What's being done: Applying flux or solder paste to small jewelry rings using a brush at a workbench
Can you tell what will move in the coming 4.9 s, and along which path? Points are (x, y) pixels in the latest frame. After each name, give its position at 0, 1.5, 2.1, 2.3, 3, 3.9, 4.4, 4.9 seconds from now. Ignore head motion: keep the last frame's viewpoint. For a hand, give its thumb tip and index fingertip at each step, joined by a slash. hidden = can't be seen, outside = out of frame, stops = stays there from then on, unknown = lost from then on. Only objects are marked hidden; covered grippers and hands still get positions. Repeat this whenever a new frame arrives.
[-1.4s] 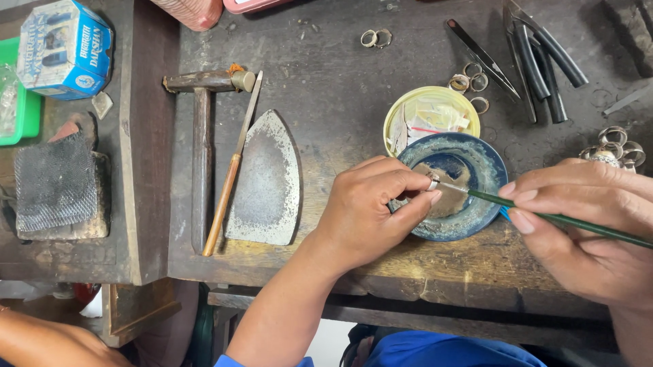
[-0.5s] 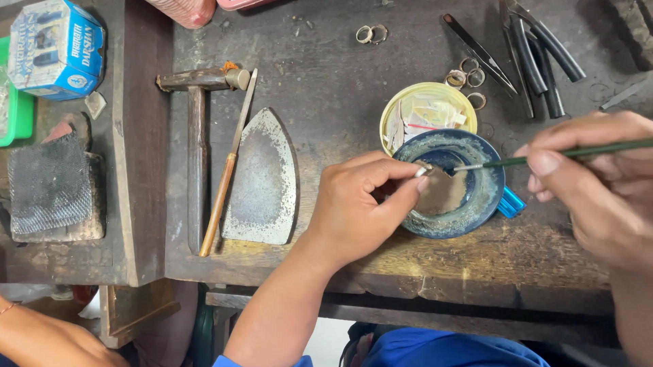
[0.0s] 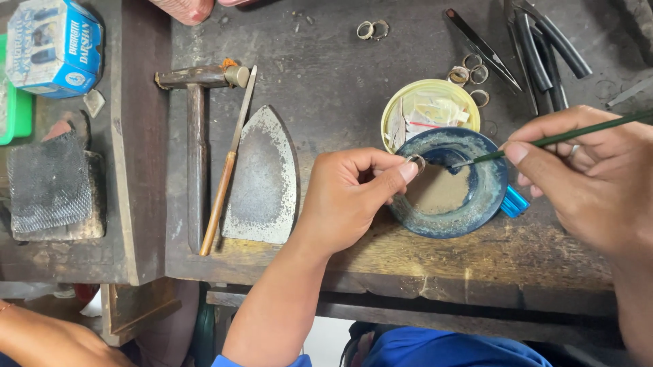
thin green-handled brush: (556, 139) (543, 198) (556, 140) (557, 142) (551, 184) (567, 173) (570, 180) (574, 182)
silver ring: (415, 164) (416, 168) (415, 159) (419, 162) (419, 163) (428, 162) (426, 167) (435, 173)
left hand: (412, 168)/(414, 175) (413, 164)/(408, 184) (409, 165)/(413, 173) (410, 164)/(416, 166) (420, 170)/(420, 174) (423, 175)/(426, 166) (419, 178)/(423, 174) (422, 177)/(432, 175)
right hand: (511, 143)/(512, 143) (496, 181)/(506, 176) (511, 143)/(512, 143) (505, 146)/(507, 145) (513, 176)/(517, 170) (541, 171)/(544, 169) (550, 178)/(546, 175) (554, 178)/(549, 178)

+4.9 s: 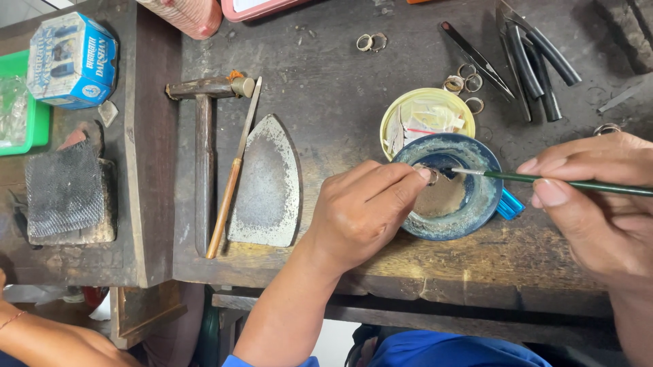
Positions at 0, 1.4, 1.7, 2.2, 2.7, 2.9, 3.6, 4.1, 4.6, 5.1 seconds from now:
thin green-handled brush: (561, 182) (569, 184) (545, 201) (542, 212) (539, 212) (545, 207) (545, 144) (550, 162) (536, 202) (535, 206)
silver ring: (428, 175) (411, 178) (405, 177) (409, 181) stops
left hand: (416, 179)/(426, 177) (409, 173)/(416, 170) (412, 173)/(420, 181) (414, 179)/(425, 185) (413, 179)/(426, 186) (414, 181)/(427, 190) (413, 180)/(418, 190) (412, 181)/(419, 190) (415, 183)/(422, 192) (415, 184)/(424, 193)
right hand: (542, 179)/(537, 180) (556, 182)/(552, 181) (519, 199)/(526, 187) (498, 201)/(513, 197) (497, 201)/(512, 196) (510, 201)/(520, 193) (496, 148)/(499, 150) (518, 159)/(515, 159) (500, 195)/(508, 187) (501, 201)/(511, 190)

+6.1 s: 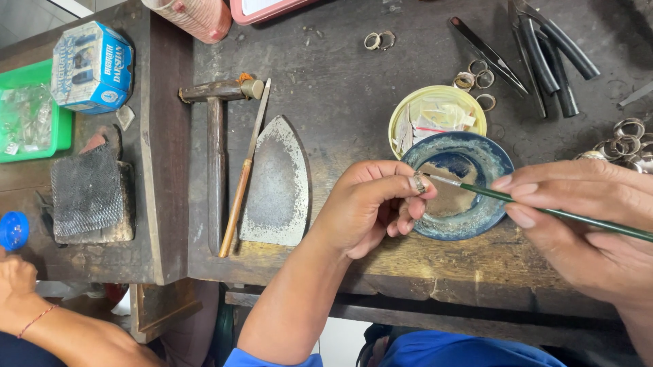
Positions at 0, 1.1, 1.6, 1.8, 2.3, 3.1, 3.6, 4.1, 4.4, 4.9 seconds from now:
thin green-handled brush: (544, 209) (627, 230) (589, 258) (525, 242) outside outside outside outside outside outside
silver ring: (418, 183) (444, 184) (460, 217) (469, 224) outside outside outside outside outside outside
left hand: (420, 187)/(431, 194) (438, 190)/(434, 182) (446, 224)/(445, 211) (450, 229)/(454, 214) (422, 203)/(417, 158) (365, 154)/(358, 142) (358, 156)/(351, 144) (350, 162)/(343, 150) (350, 165)/(343, 150) (353, 167)/(346, 152)
right hand: (512, 205)/(520, 193) (556, 206)/(556, 203) (575, 256)/(535, 242) (509, 236)/(493, 205) outside outside outside outside outside outside

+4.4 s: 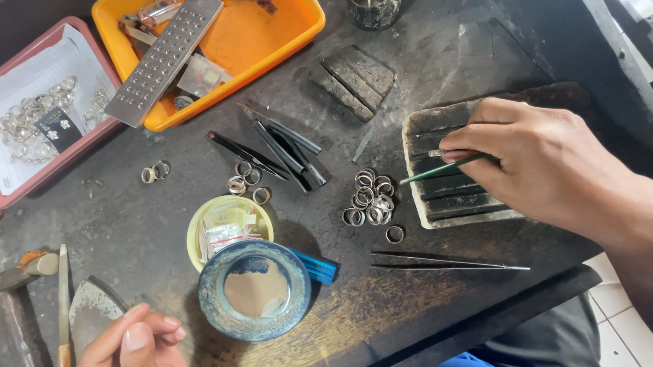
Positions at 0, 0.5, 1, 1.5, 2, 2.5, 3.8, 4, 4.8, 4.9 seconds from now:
thin green-handled brush: (456, 164) (452, 171) (495, 163) (451, 170) (447, 169) (485, 179) (499, 173) (481, 185) (463, 192) (462, 192)
silver ring: (437, 153) (434, 157) (437, 157) (435, 156) (438, 156) (467, 165) (458, 173) (460, 175) (450, 176) (450, 176)
left hand: (138, 329)/(138, 307) (143, 328)/(143, 307) (145, 326)/(146, 306) (146, 326)/(148, 303) (146, 326)/(150, 303) (149, 325)/(155, 304) unknown
right hand: (465, 157)/(446, 151) (460, 164)/(445, 154) (498, 147)/(480, 139) (465, 163)/(447, 151) (468, 162)/(448, 153) (504, 171)/(480, 164) (519, 167)/(490, 158) (499, 180)/(472, 169) (485, 182)/(463, 177) (482, 182)/(463, 176)

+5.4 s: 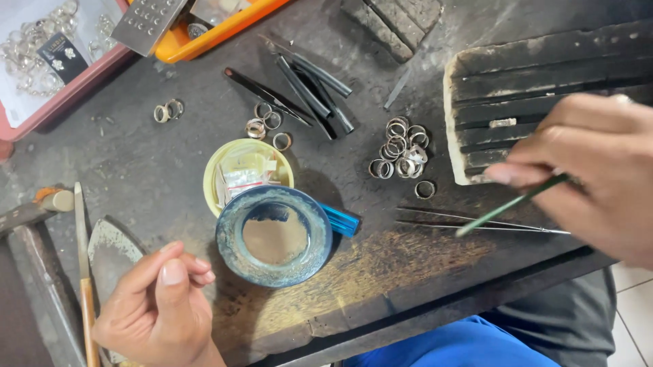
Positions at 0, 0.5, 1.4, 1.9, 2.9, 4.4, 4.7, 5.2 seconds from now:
thin green-handled brush: (515, 202) (412, 229) (274, 284) (319, 186) (387, 211) (309, 177) (308, 178) (308, 220)
silver ring: (425, 190) (417, 184) (202, 273) (200, 221) (204, 237) (206, 235) (209, 235) (214, 239)
left hand: (171, 261)/(172, 246) (169, 257)/(174, 240) (201, 284)/(191, 277) (198, 240)/(194, 221) (195, 246)/(182, 236) (200, 247)/(190, 245) (203, 247)/(193, 242) (210, 251)/(203, 248)
right hand: (506, 167)/(501, 167) (443, 200)/(446, 209) (250, 305)/(230, 286) (300, 210)/(290, 199) (395, 206)/(392, 200) (287, 193)/(283, 186) (285, 195)/(284, 190) (293, 228)/(293, 220)

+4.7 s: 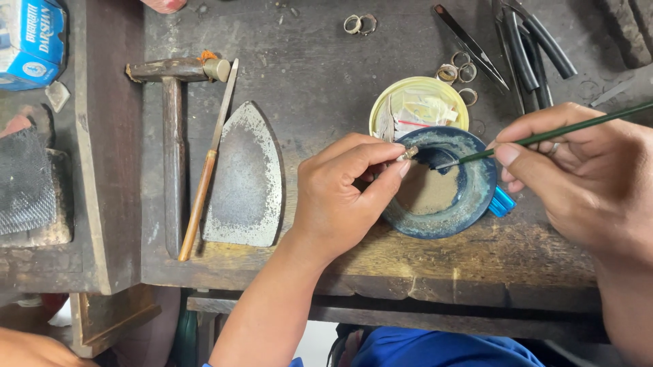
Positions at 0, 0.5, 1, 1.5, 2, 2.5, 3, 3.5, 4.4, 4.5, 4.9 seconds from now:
thin green-handled brush: (546, 136) (562, 172) (545, 194) (542, 199) (542, 201) (544, 205) (544, 207) (543, 205) (540, 208) (540, 212) (555, 152)
silver ring: (408, 153) (412, 159) (416, 163) (416, 164) (419, 163) (420, 166) (421, 164) (424, 161) (425, 165) (425, 167) (419, 166)
left hand: (403, 161)/(404, 151) (412, 167)/(408, 161) (419, 172)/(412, 168) (420, 173)/(412, 168) (419, 171)/(413, 170) (419, 170)/(414, 168) (419, 170)/(417, 166) (418, 170)/(417, 166) (415, 170)/(418, 166) (415, 170)/(417, 166) (412, 171)/(413, 161)
right hand: (497, 145)/(500, 140) (528, 175)/(538, 166) (512, 185)/(520, 180) (507, 188)/(513, 182) (511, 193)/(519, 187) (510, 194)/(517, 189) (506, 190)/(513, 188) (517, 197)/(525, 192) (512, 198)/(520, 196) (509, 202)/(512, 196) (519, 154)/(515, 151)

